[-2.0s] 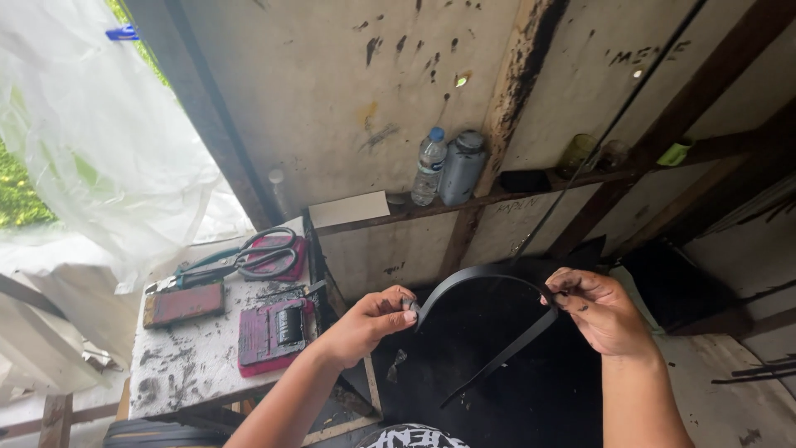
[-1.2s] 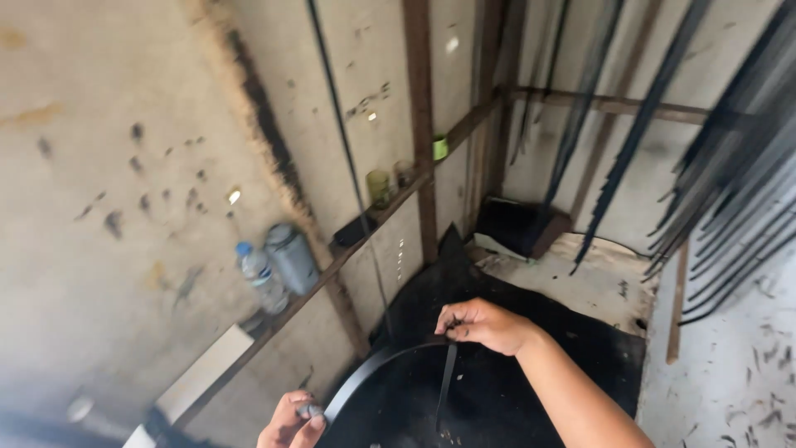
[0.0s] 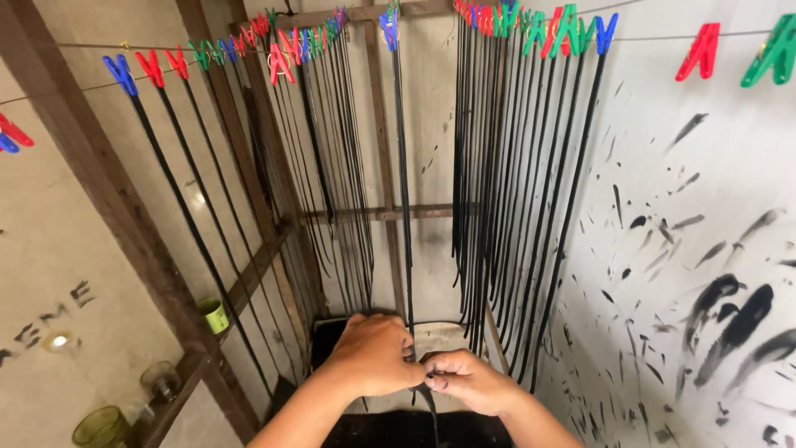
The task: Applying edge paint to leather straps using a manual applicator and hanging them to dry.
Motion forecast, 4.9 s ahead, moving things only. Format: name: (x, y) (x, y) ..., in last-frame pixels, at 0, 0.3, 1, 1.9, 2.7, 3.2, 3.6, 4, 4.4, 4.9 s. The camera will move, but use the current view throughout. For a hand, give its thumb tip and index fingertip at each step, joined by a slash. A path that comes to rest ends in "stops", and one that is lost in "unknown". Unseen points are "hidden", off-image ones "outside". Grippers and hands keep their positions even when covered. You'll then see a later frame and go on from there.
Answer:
black leather strap: (430, 401) (434, 349) (460, 249) (512, 188) (538, 176) (534, 173) (529, 166) (521, 162) (517, 173) (514, 174)
green clothespin: hidden hidden hidden (549, 27) (547, 35) (546, 35) (554, 20) (543, 18) (531, 20) (534, 17)
left hand: (426, 371)/(405, 365) (437, 322)/(411, 317) (446, 144)/(453, 140) (506, 36)/outside (515, 16)/(528, 25) (532, 13)/(537, 25) (551, 5)/outside (546, 5)/(536, 16) (533, 7)/(528, 16) outside/(523, 13)
right hand: (426, 383)/(417, 384) (446, 336)/(431, 337) (482, 198)/(481, 198) (531, 128)/(531, 122) (552, 85)/(561, 80) (551, 76)/(554, 61) (545, 74)/(549, 62) (552, 116)/(531, 120) (538, 180)/(510, 183) (534, 216)/(504, 223)

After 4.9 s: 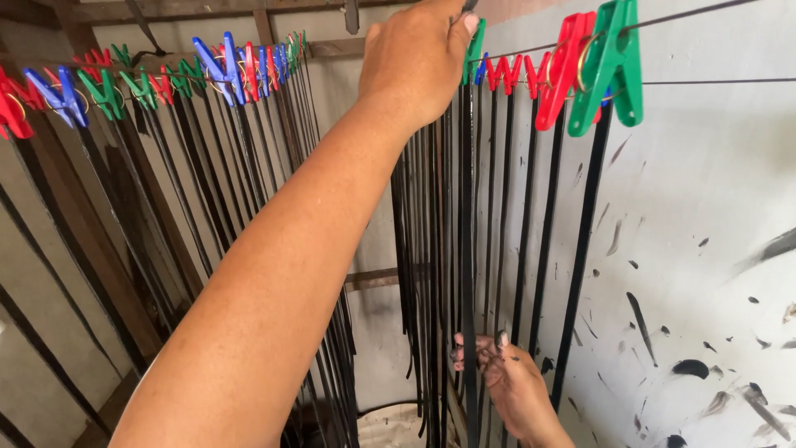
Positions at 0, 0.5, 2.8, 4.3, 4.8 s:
green clothespin: (474, 50) (460, 64) hidden hidden hidden
left hand: (465, 20)/(456, 43) (443, 63)/(444, 18) unknown
right hand: (503, 333)/(460, 342) (506, 345)/(460, 358) (550, 56)/(513, 62) unknown

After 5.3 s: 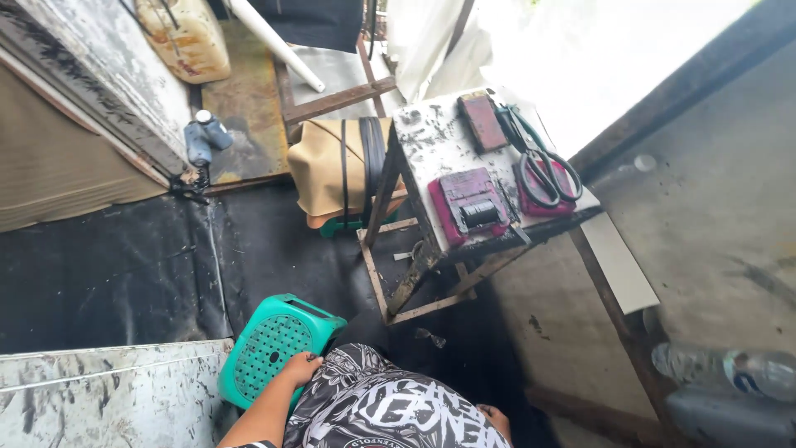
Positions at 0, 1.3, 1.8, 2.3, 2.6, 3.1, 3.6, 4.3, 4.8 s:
teal plastic stool: (276, 351) hidden hidden (335, 284) hidden hidden hidden hidden hidden
black leather strap: (345, 172) (337, 171) (346, 194) (352, 234) (340, 184) (374, 188) (359, 193) (398, 138) (435, 91)
left hand: (324, 356)/(316, 356) (350, 180)/(340, 174) (347, 201)/(352, 199) (345, 210)/(352, 212) (325, 130)/(331, 131) (321, 102)/(314, 97) (412, 229)/(421, 235) (394, 118)/(405, 112) (439, 95)/(452, 84)

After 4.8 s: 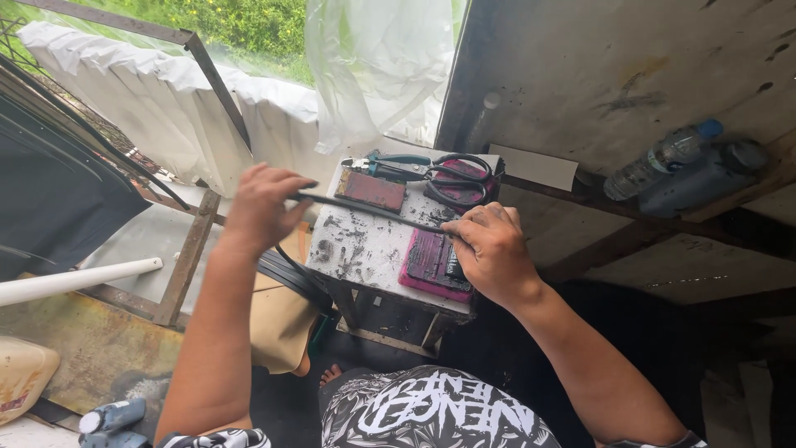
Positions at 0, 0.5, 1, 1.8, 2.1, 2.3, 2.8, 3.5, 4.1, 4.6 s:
black leather strap: (296, 195) (358, 226) (365, 234) (355, 231) (355, 227) (359, 227) (387, 238) (395, 244) (450, 256) (375, 231)
left hand: (315, 204)/(317, 187) (386, 232)/(387, 222) (382, 236)/(382, 232) (441, 255)/(443, 254) (459, 258)/(457, 259) (462, 258)/(458, 257) (393, 243)/(396, 231) (390, 243)/(392, 239) (434, 254)/(434, 252) (361, 228)/(361, 227)
right hand: (453, 232)/(444, 231) (462, 244)/(454, 244) (458, 255)/(452, 256) (530, 275)/(521, 276) (541, 281)/(534, 278) (519, 274)/(510, 266) (486, 259)/(475, 259) (500, 267)/(489, 267) (554, 289)/(543, 286) (471, 259)/(460, 259)

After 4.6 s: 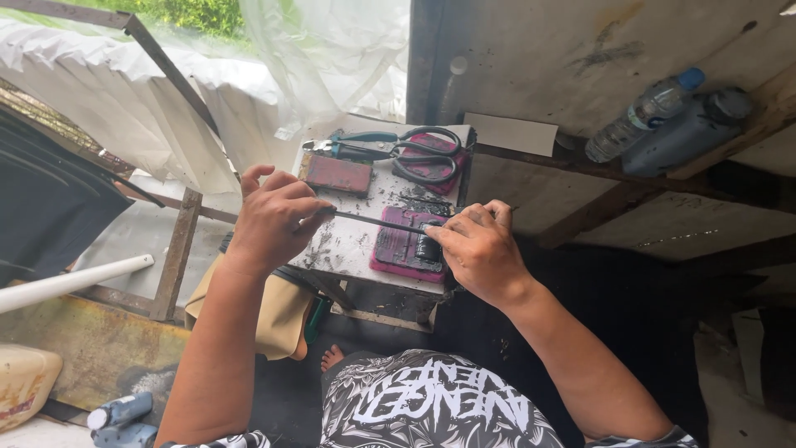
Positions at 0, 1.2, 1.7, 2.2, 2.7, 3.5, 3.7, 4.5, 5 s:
black leather strap: (342, 214) (457, 247) (450, 244) (354, 221) (382, 227) (478, 250) (480, 252) (369, 221) (358, 221)
left hand: (329, 212)/(328, 210) (432, 242)/(428, 238) (431, 239)/(433, 230) (317, 217)/(318, 207) (346, 219)/(344, 215) (430, 237)/(425, 234) (445, 239)/(433, 233) (324, 218)/(323, 205) (316, 214)/(316, 207)
right hand: (444, 235)/(432, 236) (552, 267)/(541, 262) (486, 246)/(471, 244) (452, 237)/(437, 233) (482, 245)/(465, 241) (566, 269)/(552, 264) (566, 266)/(550, 262) (469, 236)/(454, 231) (455, 238)/(439, 233)

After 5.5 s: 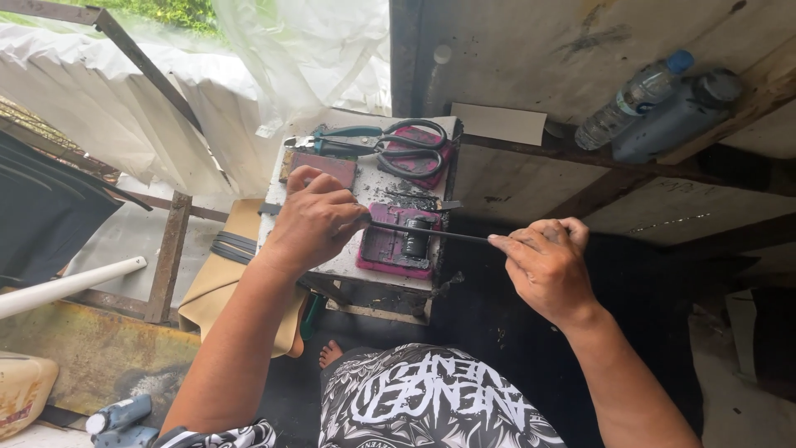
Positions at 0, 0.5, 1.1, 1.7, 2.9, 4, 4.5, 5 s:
black leather strap: (417, 230) (476, 239) (478, 242) (402, 223) (474, 240) (494, 241) (448, 236) (432, 229)
left hand: (363, 220)/(363, 219) (414, 229)/(409, 229) (450, 231)/(441, 225) (320, 218)/(318, 203) (376, 224)/(374, 224) (449, 230)/(442, 222) (327, 223)/(327, 211) (313, 216)/(311, 210)
right hand: (513, 247)/(494, 244) (566, 258)/(549, 252) (535, 249)/(512, 242) (473, 232)/(456, 226) (534, 252)/(516, 250) (527, 241)/(502, 232) (481, 241)/(466, 236) (460, 234)/(447, 233)

